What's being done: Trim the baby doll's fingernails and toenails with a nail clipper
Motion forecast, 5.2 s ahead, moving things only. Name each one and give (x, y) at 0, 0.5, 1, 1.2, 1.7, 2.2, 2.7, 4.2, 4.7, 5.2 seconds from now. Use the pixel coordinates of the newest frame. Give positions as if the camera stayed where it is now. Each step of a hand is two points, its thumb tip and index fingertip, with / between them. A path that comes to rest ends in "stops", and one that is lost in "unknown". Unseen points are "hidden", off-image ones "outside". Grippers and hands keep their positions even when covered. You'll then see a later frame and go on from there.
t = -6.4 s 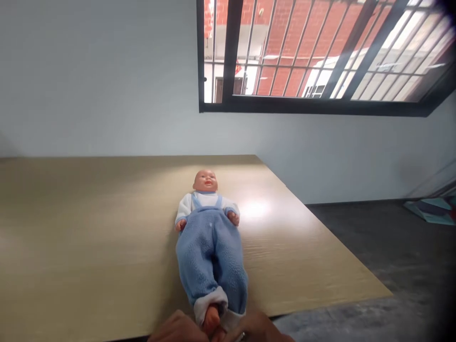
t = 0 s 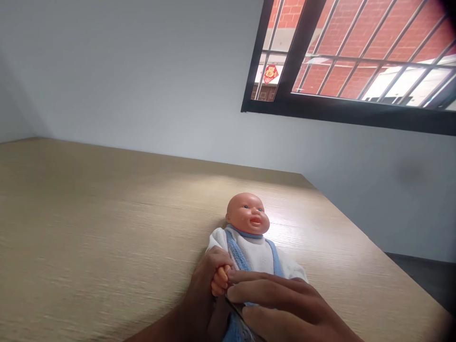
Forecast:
metal nail clipper: hidden hidden hidden (250, 326) (238, 313) (228, 302) (394, 306) outside outside outside
baby doll in blue overalls: (255, 271) (260, 275) (266, 280) (256, 276) (258, 284) (261, 287) (275, 326) (297, 314) (289, 318) (294, 320)

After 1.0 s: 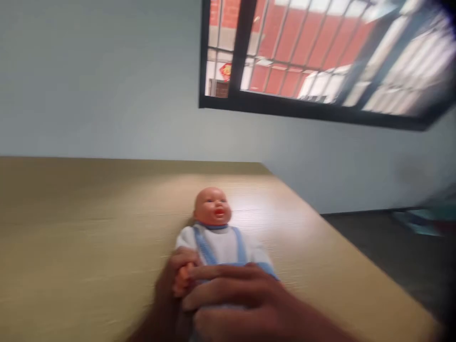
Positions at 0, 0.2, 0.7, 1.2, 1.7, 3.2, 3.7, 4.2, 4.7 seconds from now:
metal nail clipper: hidden (196, 309) (186, 302) (177, 296) (291, 249) (311, 273) (307, 274) (300, 291) (285, 293)
baby doll in blue overalls: (221, 261) (212, 260) (215, 267) (217, 269) (231, 298) (245, 280) (240, 287) stops
left hand: (197, 271)/(199, 255) (189, 281)/(194, 266) (190, 278)/(192, 271) (191, 279)/(193, 269) outside/(186, 317) (286, 265)/(276, 260) (280, 275)/(280, 267) (286, 274)/(284, 273) (283, 272)/(284, 269)
right hand: outside (203, 307)/(189, 309) (208, 321)/(180, 300) (197, 339)/(172, 311) (286, 269)/(287, 241) (315, 286)/(318, 263) (304, 279)/(304, 267) (310, 300)/(301, 291) (293, 292)/(287, 273)

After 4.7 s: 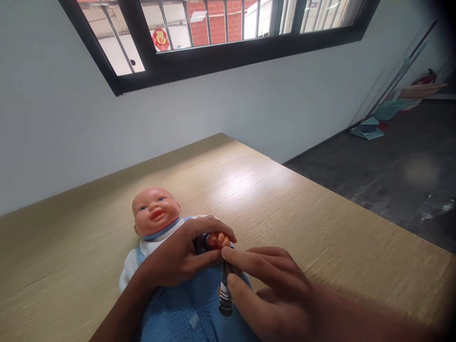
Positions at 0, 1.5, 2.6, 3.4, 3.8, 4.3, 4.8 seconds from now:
metal nail clipper: (226, 283) (231, 271) (232, 272) (228, 267) (230, 267) (231, 259) (244, 221)
baby doll in blue overalls: (184, 294) (184, 295) (184, 296) (184, 298) (184, 299) (185, 301) outside
left hand: (234, 251)/(237, 246) (234, 253)/(237, 260) (231, 253)/(236, 260) (228, 260)/(230, 255) (226, 260)/(231, 256) (233, 260)/(236, 266) outside
right hand: (242, 272)/(223, 260) (239, 265)/(231, 269) (239, 268)/(232, 275) (230, 269)/(222, 257) (235, 267)/(225, 262) (236, 265)/(228, 252) (232, 217)/(230, 203)

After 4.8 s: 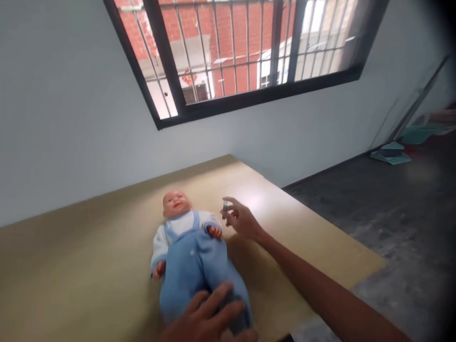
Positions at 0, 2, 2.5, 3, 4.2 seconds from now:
metal nail clipper: (227, 209) outside outside outside outside
baby doll in blue overalls: (192, 261) (182, 259) stops
left hand: (230, 334)/(249, 321) outside outside outside outside
right hand: (219, 205)/(220, 199) outside unknown

